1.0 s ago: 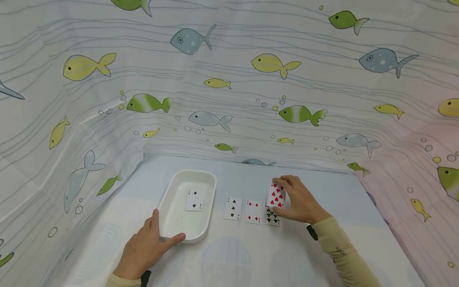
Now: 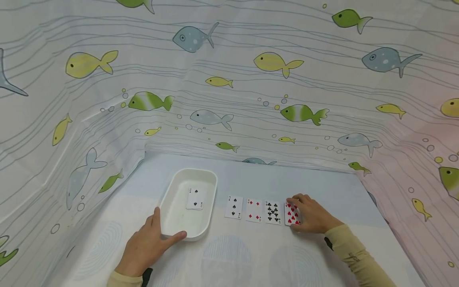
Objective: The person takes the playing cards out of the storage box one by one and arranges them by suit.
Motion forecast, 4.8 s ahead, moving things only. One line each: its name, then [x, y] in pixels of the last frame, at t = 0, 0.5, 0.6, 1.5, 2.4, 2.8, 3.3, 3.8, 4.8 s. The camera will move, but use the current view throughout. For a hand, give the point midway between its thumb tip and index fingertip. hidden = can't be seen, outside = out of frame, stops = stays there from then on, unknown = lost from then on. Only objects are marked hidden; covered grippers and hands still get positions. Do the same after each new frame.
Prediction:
right hand: [285, 214] [285, 215] [284, 215] [257, 192] [219, 181] [207, 178] [193, 177] [186, 191] [187, 195]

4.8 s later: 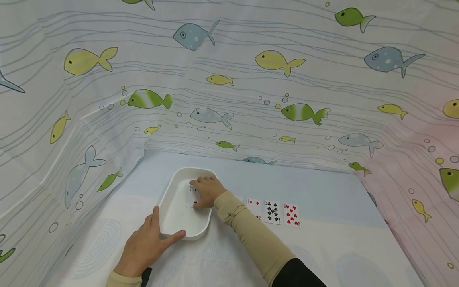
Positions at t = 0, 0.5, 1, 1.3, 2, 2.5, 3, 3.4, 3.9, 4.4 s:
two of spades card: [194, 196] [194, 197] [194, 197] [194, 198] [194, 200] [194, 201] [194, 200] [193, 198] [198, 186] [217, 200]
right hand: [187, 194] [187, 197] [187, 197] [187, 197] [187, 200] [187, 200] [187, 199] [185, 197] [189, 185] [208, 199]

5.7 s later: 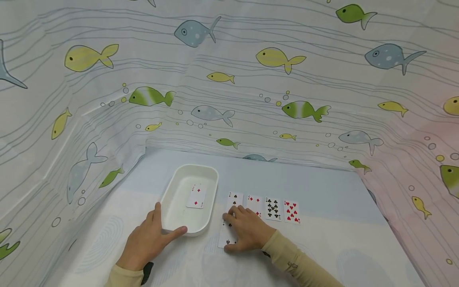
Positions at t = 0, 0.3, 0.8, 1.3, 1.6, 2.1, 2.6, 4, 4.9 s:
right hand: [219, 233] [219, 231] [212, 198] [197, 180] [192, 177] [187, 189] [188, 196] [185, 192] [190, 191]

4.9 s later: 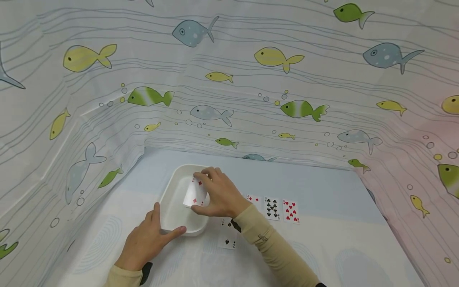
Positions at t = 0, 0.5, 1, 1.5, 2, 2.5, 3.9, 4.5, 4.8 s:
two of diamonds card: [196, 192] [213, 197] [231, 204] [243, 217] [250, 231] [250, 235] [247, 247] stops
right hand: [189, 191] [206, 196] [223, 205] [235, 217] [242, 232] [242, 235] [223, 202] [198, 191] [191, 186]

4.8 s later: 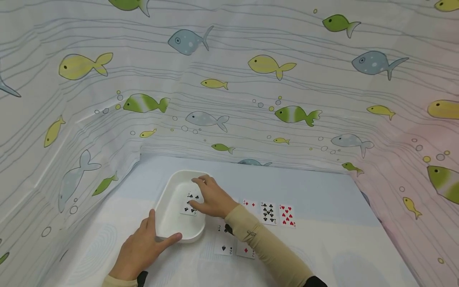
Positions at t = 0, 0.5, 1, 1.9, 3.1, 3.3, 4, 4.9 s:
six of clubs card: [191, 203] [191, 203] [190, 203] [188, 205] [188, 200] [190, 197] [204, 209] [252, 219]
right hand: [187, 191] [182, 195] [185, 205] [184, 204] [182, 199] [183, 197] [198, 210] [248, 221]

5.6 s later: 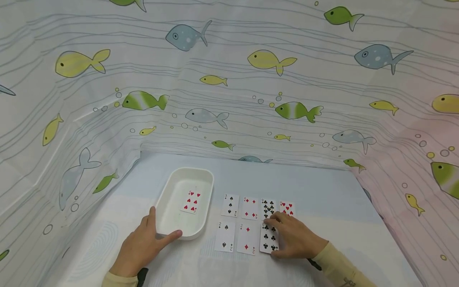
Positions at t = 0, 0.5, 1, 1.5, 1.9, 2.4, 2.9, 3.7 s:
right hand: [264, 238] [265, 241] [263, 236] [244, 209] [219, 194] [196, 187] [188, 186] [184, 199]

